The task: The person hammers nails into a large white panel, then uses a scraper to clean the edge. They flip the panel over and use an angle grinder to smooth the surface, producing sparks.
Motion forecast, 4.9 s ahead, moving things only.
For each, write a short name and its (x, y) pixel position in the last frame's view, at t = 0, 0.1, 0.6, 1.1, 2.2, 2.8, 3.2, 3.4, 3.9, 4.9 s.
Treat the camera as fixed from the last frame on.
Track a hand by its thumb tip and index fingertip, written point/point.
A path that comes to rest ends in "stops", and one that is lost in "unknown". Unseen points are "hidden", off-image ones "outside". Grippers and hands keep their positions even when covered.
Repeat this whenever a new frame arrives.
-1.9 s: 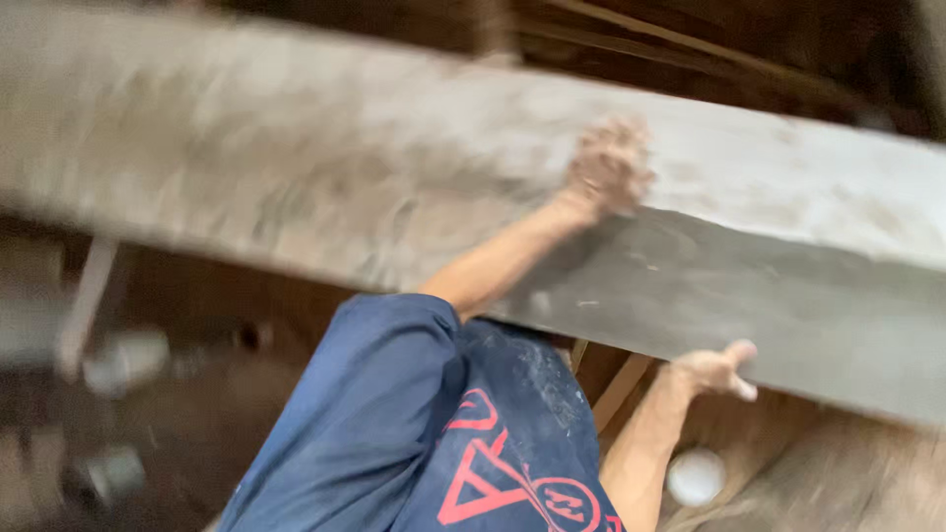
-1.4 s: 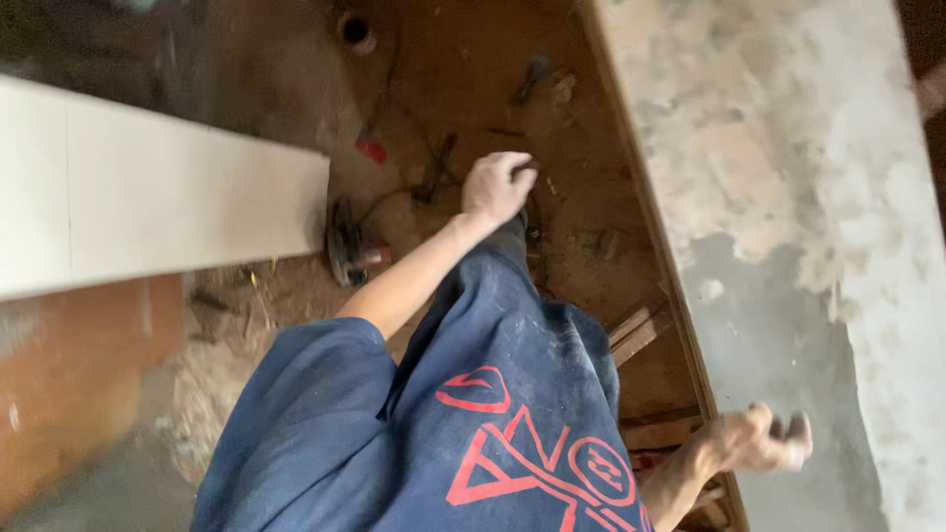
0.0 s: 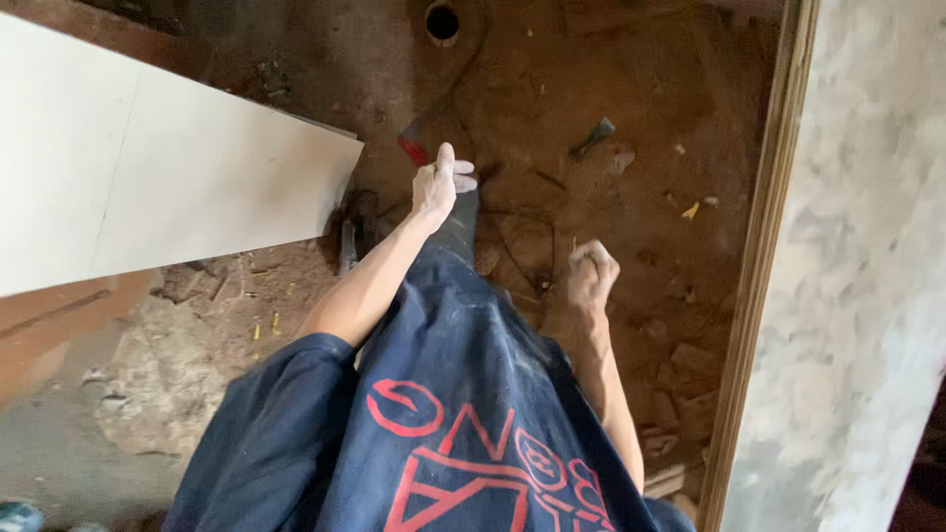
red and grey angle grinder: hidden hidden outside outside outside outside (428, 77) (425, 65) (652, 22) outside
left hand: (445, 146)/(468, 168) (450, 141)/(463, 154) (408, 73)/(404, 57) (383, 13)/(390, 38) (372, 51)/(370, 59) (403, 54)/(403, 58) (417, 67)/(401, 95) (419, 97)/(372, 104) (600, 74)/(634, 73) outside
right hand: (589, 257)/(573, 260) (594, 264)/(584, 261) (501, 111)/(491, 124) (419, 4)/(429, 19) outside (396, 1)/outside (407, 119)/(428, 149) (394, 119)/(402, 129) (528, 100)/(548, 78) outside

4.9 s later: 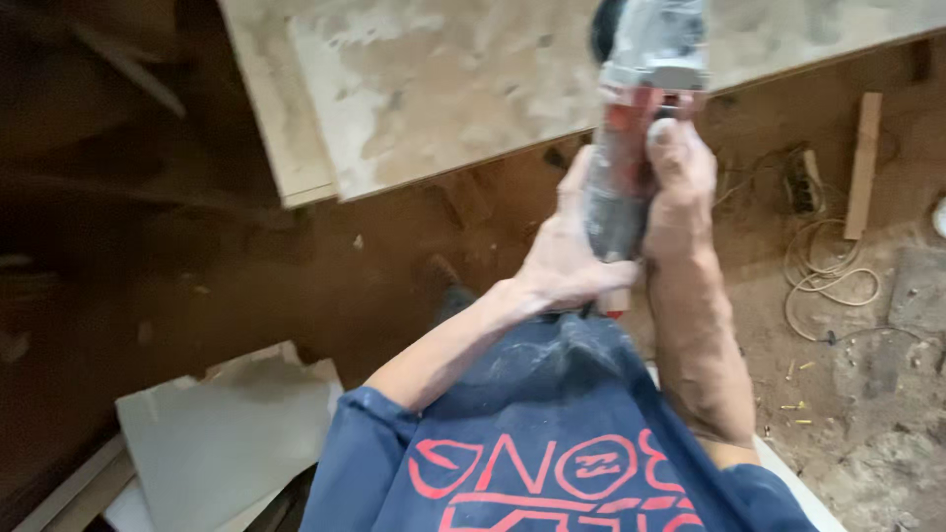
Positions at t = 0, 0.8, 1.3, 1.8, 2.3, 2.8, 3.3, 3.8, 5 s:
red and grey angle grinder: (630, 140) (496, 120) (391, 208) (399, 204) (446, 197) (461, 198) (425, 202) (462, 206) (553, 187)
left hand: (643, 260)/(601, 141) (574, 215)/(493, 150) (310, 115)/(314, 115) unknown
right hand: (670, 133)/(636, 102) (505, 117)/(511, 113) (404, 227)/(441, 187) (415, 228)/(453, 191) (457, 228)/(501, 193) (466, 228)/(508, 202) (430, 237)/(474, 199) (466, 239)/(507, 207) (546, 212)/(582, 200)

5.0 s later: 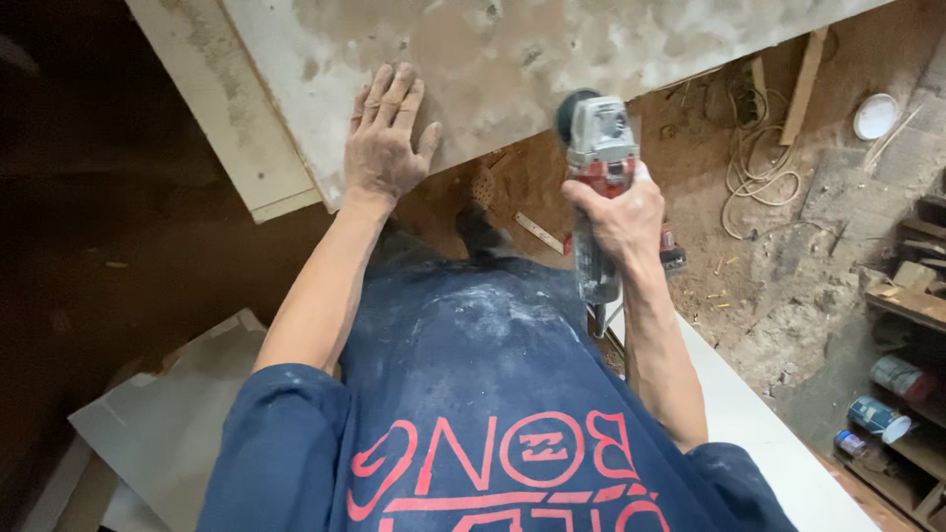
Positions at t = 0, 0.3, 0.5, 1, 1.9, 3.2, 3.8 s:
red and grey angle grinder: (600, 185) (591, 186) (581, 185) (640, 172) (601, 116) (448, 58) outside
left hand: (435, 126)/(416, 80) (427, 130)/(410, 86) (424, 131)/(408, 85) (422, 134)/(405, 89) (409, 73)/(393, 44) (310, 75)/(284, 68) (321, 71)/(286, 54)
right hand: (568, 189)/(599, 169) (555, 189)/(588, 166) (554, 191)/(588, 169) (611, 171)/(638, 157) (572, 120)/(594, 91) (414, 85)/(436, 45) outside

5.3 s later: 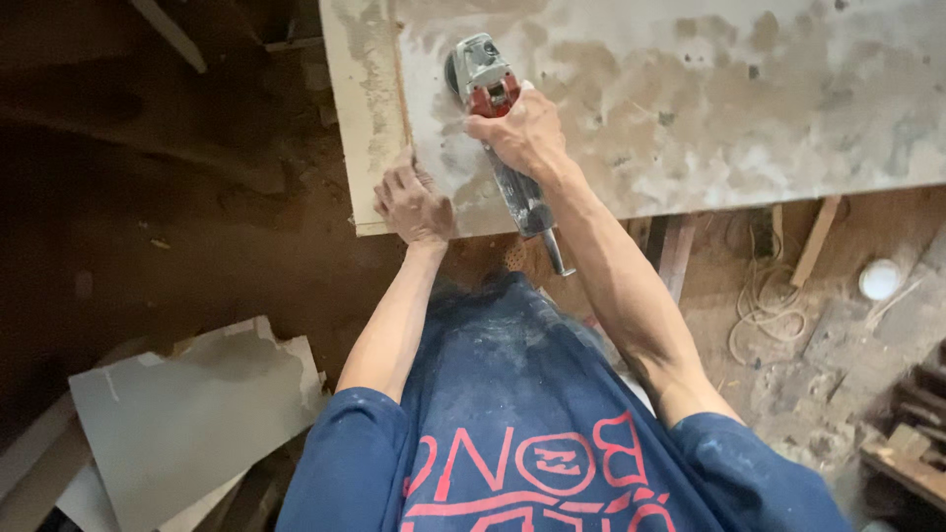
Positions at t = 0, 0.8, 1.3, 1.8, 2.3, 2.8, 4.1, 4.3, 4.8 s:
red and grey angle grinder: (500, 118) (610, 166) (599, 136) (601, 130) (616, 110) (599, 7) outside (517, 4) outside
left hand: (419, 167)/(406, 150) (494, 153)/(479, 127) (496, 152)/(483, 124) (495, 151)/(481, 123) (511, 134)/(483, 89) (514, 140)/(483, 98) (521, 128)/(490, 84) (525, 133)/(492, 89) (524, 125)/(491, 83)
right hand: (468, 135)/(490, 118) (581, 168)/(596, 154) (570, 139)/(582, 126) (574, 130)/(591, 116) (586, 103)/(603, 93) (572, 3)/(581, 6) (502, 4)/outside (486, 4)/outside outside

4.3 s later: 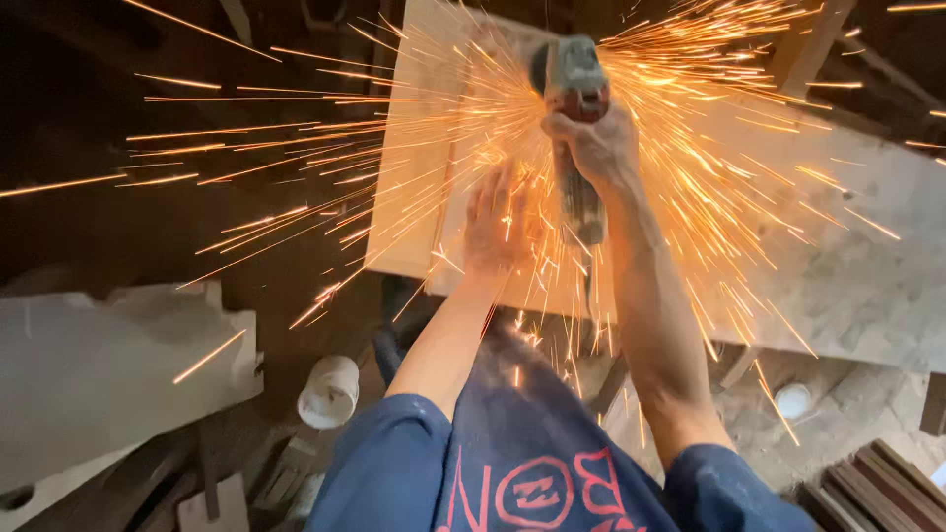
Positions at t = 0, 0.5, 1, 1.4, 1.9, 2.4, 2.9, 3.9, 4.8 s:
red and grey angle grinder: (578, 126) (582, 109) (619, 159) (597, 123) (605, 107) (560, 119) (573, 102) (537, 194) (582, 348)
left hand: (544, 222)/(527, 175) (546, 216)/(528, 170) (535, 206)/(527, 170) (537, 213)/(523, 173) (538, 213)/(524, 171) (539, 218)/(526, 173) (536, 205)/(526, 174) (410, 244)/(404, 234) (501, 259)/(506, 240)
right hand: (552, 118)/(565, 107) (555, 105)/(564, 99) (595, 148)/(606, 135) (574, 119)/(588, 111) (572, 103)/(580, 97) (530, 112)/(548, 99) (534, 106)/(544, 94) (510, 200)/(529, 183) (552, 348)/(584, 336)

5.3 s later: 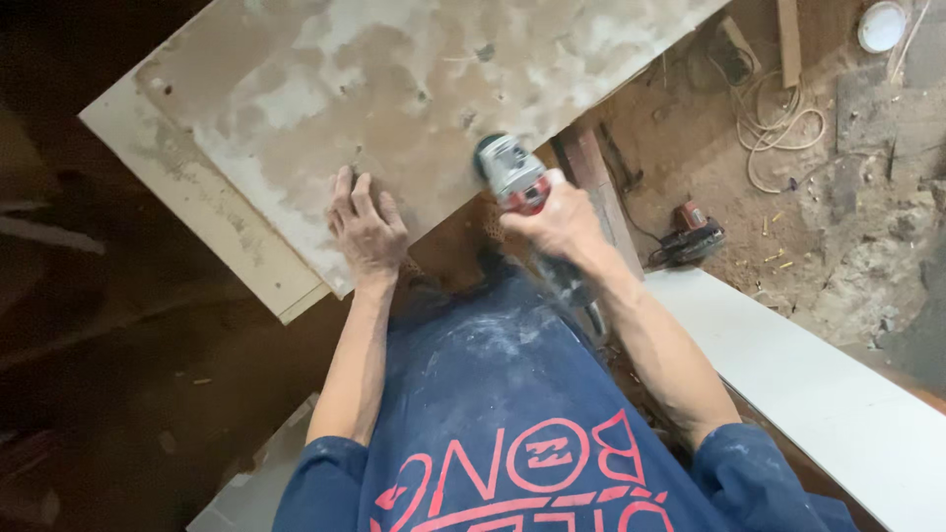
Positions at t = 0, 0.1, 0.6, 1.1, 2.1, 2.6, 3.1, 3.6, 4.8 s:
red and grey angle grinder: (529, 204) (558, 190) (553, 138) (522, 46) (532, 54) (537, 102) (572, 48) (564, 13) outside
left hand: (384, 196)/(366, 176) (380, 199)/(361, 179) (406, 157)/(379, 131) (430, 128)/(399, 100) (446, 132)/(420, 105) (449, 127)/(417, 93) (462, 111)/(426, 79) (465, 104)/(428, 68) (491, 83)/(455, 47)
right hand: (504, 221)/(540, 188) (530, 201)/(567, 170) (526, 151)/(560, 121) (497, 64)/(507, 42) (498, 74)/(511, 55) (510, 113)/(538, 82) (548, 49)/(562, 38) (531, 25)/(542, 12) outside

